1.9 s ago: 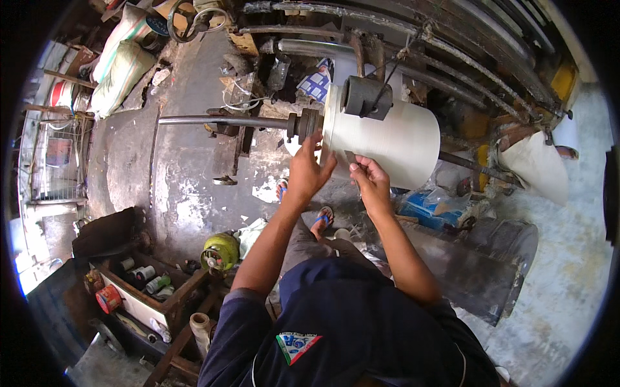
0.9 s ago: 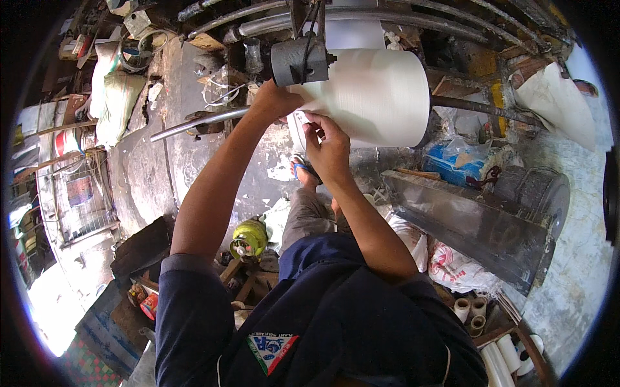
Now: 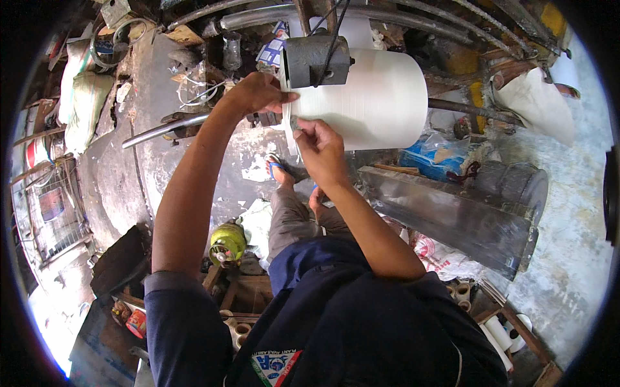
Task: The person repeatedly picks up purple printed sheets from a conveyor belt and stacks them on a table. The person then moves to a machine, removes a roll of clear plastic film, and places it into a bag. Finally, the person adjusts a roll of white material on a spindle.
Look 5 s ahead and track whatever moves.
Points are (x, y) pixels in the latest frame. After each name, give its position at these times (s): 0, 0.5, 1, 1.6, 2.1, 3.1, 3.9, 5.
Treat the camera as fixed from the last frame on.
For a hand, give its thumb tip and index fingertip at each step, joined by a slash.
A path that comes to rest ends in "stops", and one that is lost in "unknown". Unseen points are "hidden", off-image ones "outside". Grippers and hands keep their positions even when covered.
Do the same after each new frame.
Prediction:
small metal cutter blade: (294, 123) (285, 191) (322, 126) (308, 114) (311, 110) (317, 103) (305, 127) (331, 152)
large white film roll: (358, 100) (353, 100) (349, 101) (350, 99) (341, 112) (341, 105) (352, 101) (355, 94)
narrow white film strip: (288, 121) (288, 108) (288, 107) (288, 104) (290, 127) (294, 108) (287, 121) (288, 114)
left hand: (299, 96)/(281, 98) (294, 114)/(281, 108) (300, 137)/(284, 124) (295, 136)/(283, 127) (295, 136)/(286, 128) (306, 126)/(293, 123) (282, 119)/(272, 110) (301, 128)/(284, 119)
right hand: (297, 136)/(298, 128) (289, 198)/(284, 188) (327, 134)/(325, 125) (320, 128)/(307, 117) (303, 131)/(291, 124) (324, 119)/(316, 108) (313, 138)/(309, 124) (334, 161)/(333, 147)

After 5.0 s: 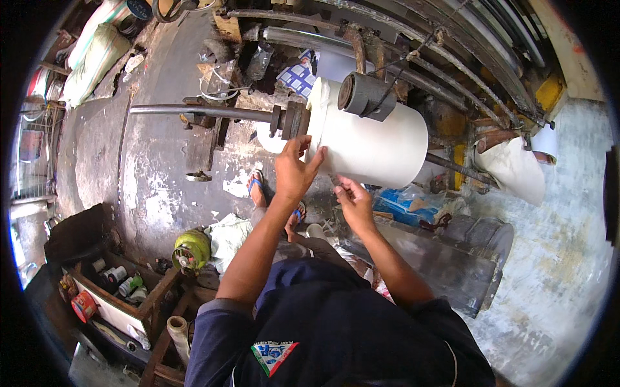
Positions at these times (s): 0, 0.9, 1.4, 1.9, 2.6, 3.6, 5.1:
small metal cutter blade: (335, 180) (361, 168) (372, 173) (380, 131) hidden hidden hidden
large white film roll: (370, 135) (356, 137) stops
narrow white film strip: (314, 135) (297, 147) (239, 142) (226, 129) (274, 112) (217, 108) (136, 235)
left hand: (323, 150)/(307, 138) (286, 151)/(291, 151) (221, 158)/(217, 158) (195, 144)/(193, 144) (217, 122)/(215, 122) (231, 151)/(242, 152) (143, 246)/(144, 249)
right hand: (336, 188)/(338, 177) (361, 176)/(362, 167) (373, 181)/(374, 172) (381, 139)/(383, 130) (375, 145)/(372, 147) (158, 92)/(157, 93) outside

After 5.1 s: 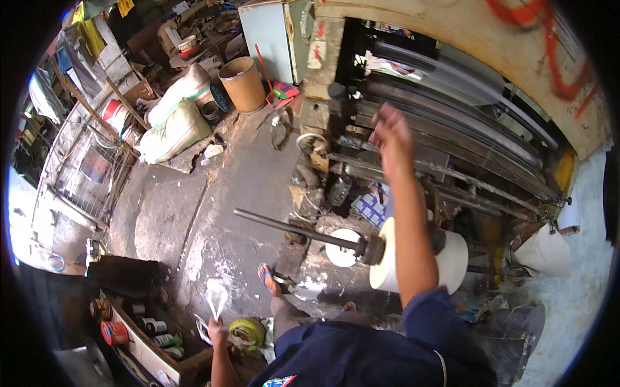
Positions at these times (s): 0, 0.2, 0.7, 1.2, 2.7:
narrow white film strip: (215, 305) (216, 316) (201, 262) (203, 266) (210, 135)
left hand: (220, 315)/(219, 318) (210, 320)/(206, 322) (197, 266)/(189, 269) (198, 264)/(191, 268) (199, 123)/(201, 129)
right hand: (382, 128)/(385, 113) (388, 68)/(395, 63) (345, 208)/(345, 201) (342, 224)/(344, 232) (210, 141)/(211, 142)

